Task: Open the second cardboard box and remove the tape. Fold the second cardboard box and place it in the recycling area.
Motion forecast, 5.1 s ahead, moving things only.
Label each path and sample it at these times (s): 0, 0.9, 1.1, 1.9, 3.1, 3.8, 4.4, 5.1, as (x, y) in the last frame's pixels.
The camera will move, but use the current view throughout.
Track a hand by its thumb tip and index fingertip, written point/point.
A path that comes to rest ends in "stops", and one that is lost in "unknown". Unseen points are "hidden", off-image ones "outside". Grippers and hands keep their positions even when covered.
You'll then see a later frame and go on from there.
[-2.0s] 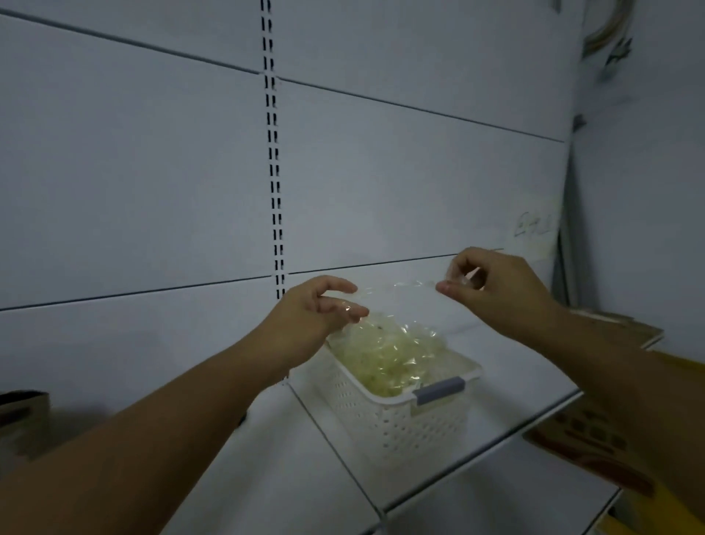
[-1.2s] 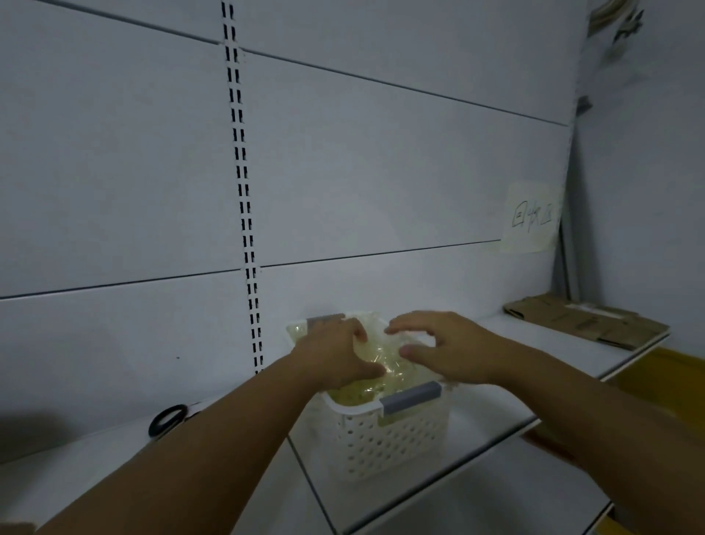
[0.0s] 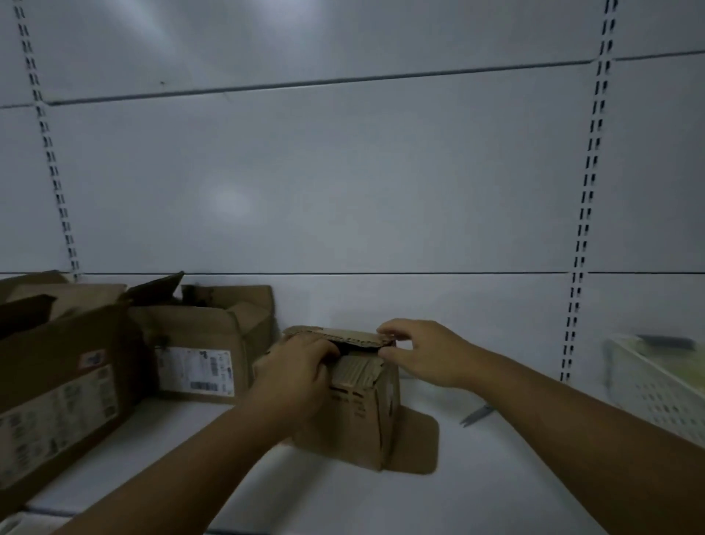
small cardboard box with torn corrugated flap: (344, 397) (300, 407) (303, 406) (306, 436) (331, 429) (660, 455) hidden hidden
left hand: (327, 351)/(345, 340) (304, 420)/(252, 377) (293, 398)/(254, 369) (205, 501)/(254, 432) (296, 407)/(297, 370) (519, 348)/(517, 321) outside outside
right hand: (377, 344)/(371, 324) (350, 355)/(364, 368) (318, 379)/(355, 366) (354, 410)/(326, 428) (380, 376)/(415, 371) outside unknown

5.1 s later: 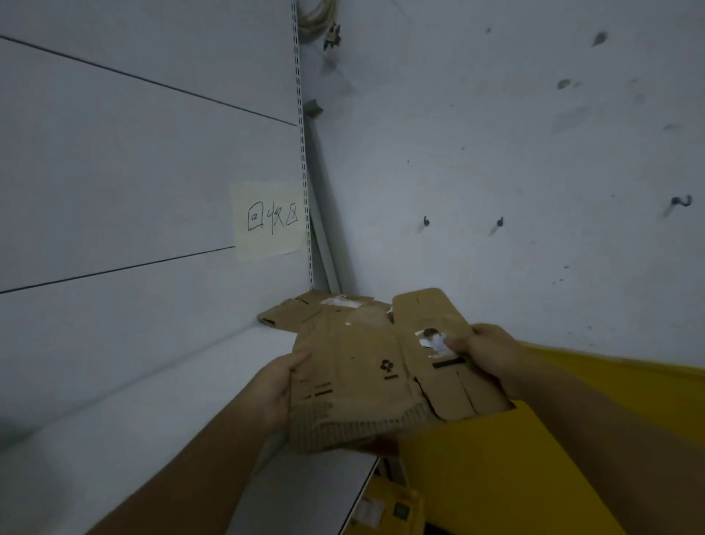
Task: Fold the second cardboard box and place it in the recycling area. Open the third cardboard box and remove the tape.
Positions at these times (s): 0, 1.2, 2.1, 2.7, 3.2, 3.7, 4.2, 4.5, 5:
small cardboard box with torn corrugated flap: (386, 370) (297, 304) (309, 323) (306, 330) (313, 340) hidden hidden hidden hidden
left hand: (315, 351)/(330, 362) (242, 311)/(241, 307) (270, 343)/(241, 337) (257, 371)/(241, 373) unknown
right hand: (436, 334)/(442, 340) (341, 288)/(341, 297) (298, 339)/(280, 334) (295, 345)/(294, 350) outside unknown

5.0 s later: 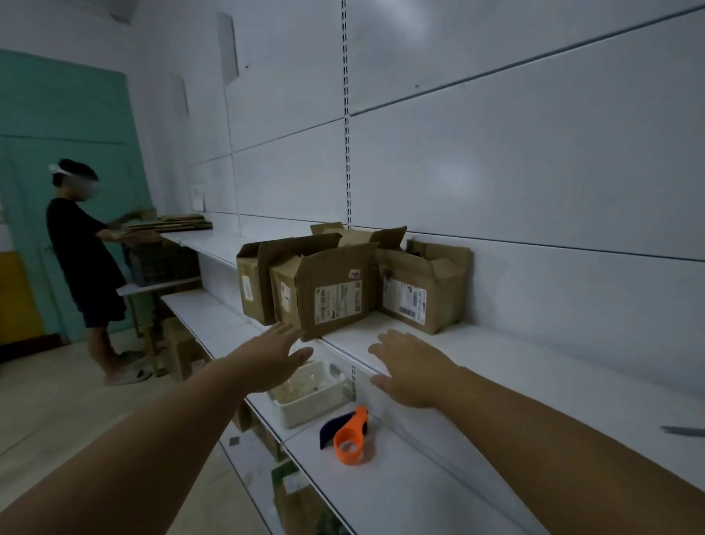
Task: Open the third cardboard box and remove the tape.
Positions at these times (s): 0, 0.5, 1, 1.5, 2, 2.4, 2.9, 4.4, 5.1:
small cardboard box with white shipping label: (423, 288) (423, 288) (429, 292) (454, 307) (486, 325) (483, 331) (488, 330) (501, 348) (510, 341)
left hand: (316, 347)/(312, 325) (375, 323)/(373, 313) (389, 297)/(396, 285) (394, 267)/(400, 263) (452, 288)/(462, 271) (446, 268)/(459, 272) (445, 323)/(467, 280) (457, 323)/(472, 284) (465, 329)/(468, 289)
right hand: (369, 373)/(366, 341) (423, 280)/(437, 250) (429, 276)/(438, 291) (478, 311)/(463, 322) (441, 285)/(442, 291) (459, 316)/(468, 293) (477, 288)/(476, 293) (465, 297)/(470, 288) (460, 317)/(472, 299)

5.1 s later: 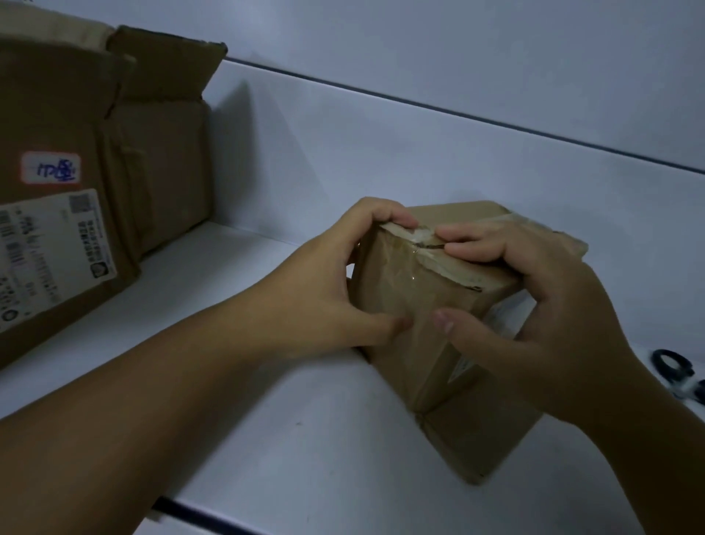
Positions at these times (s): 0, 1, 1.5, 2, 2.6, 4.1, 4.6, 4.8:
small cardboard box with white shipping label: (457, 309) (469, 310) (466, 312) (479, 322) (520, 340) (537, 343) (531, 323) (518, 324)
clear tape strip: (424, 238) (424, 238) (424, 238) (424, 238) (443, 250) (486, 239) (466, 243) (474, 236)
left hand: (416, 321)/(425, 224) (443, 288)/(427, 225) (451, 283)/(429, 223) (436, 270)/(389, 277) (415, 279)/(364, 296) (506, 199)/(472, 218) (518, 288)/(456, 218) (496, 293)/(434, 256)
right hand: (431, 308)/(436, 250) (443, 308)/(436, 250) (447, 309)/(440, 246) (452, 314)/(441, 256) (469, 318)/(449, 261) (465, 239)/(464, 234) (485, 215)/(452, 249) (478, 220)/(466, 239)

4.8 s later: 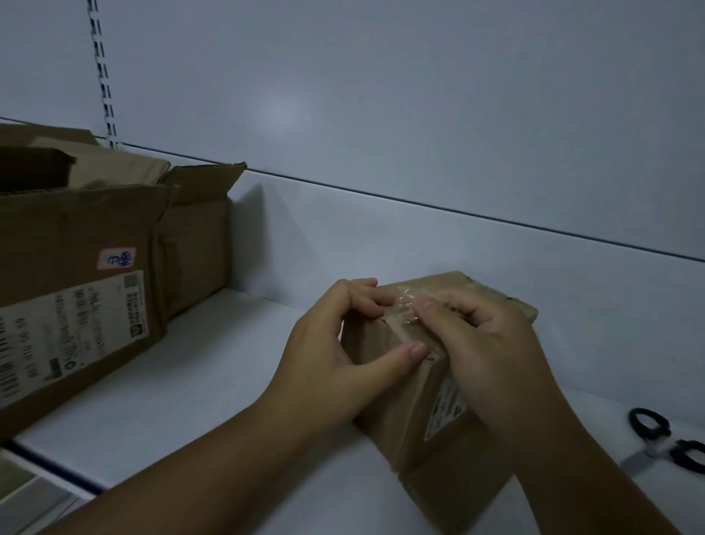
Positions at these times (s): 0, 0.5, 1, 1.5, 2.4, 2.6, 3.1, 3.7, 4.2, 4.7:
small cardboard box with white shipping label: (435, 373) (462, 378) (398, 385) (365, 372) stops
clear tape strip: (405, 306) (461, 282) (479, 296) (526, 269) (578, 272) (555, 271) (467, 301) outside hidden outside
left hand: (422, 349)/(385, 320) (457, 380)/(425, 321) (346, 332)/(374, 314) (453, 301)/(449, 289) (612, 282)/(581, 208) (524, 250)/(562, 254) (452, 268)/(459, 291) outside unknown
right hand: (415, 292)/(403, 307) (466, 279)/(444, 292) (548, 278)/(525, 287) (664, 253)/(610, 241) (608, 291)/(610, 257) (563, 300)/(564, 260) (476, 316)/(472, 302) unknown

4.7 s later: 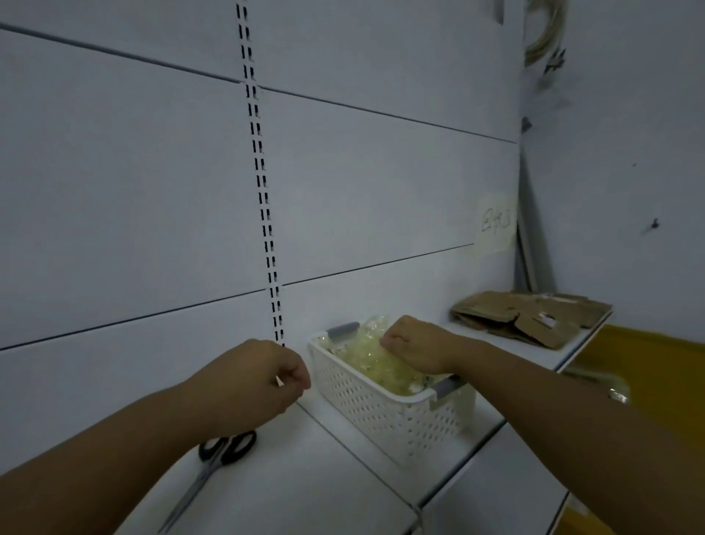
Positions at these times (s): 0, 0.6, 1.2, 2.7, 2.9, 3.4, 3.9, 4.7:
left hand: (306, 377)/(316, 391) (20, 381)/(44, 384) outside unknown
right hand: (381, 336)/(390, 359) (231, 341)/(231, 318) outside unknown

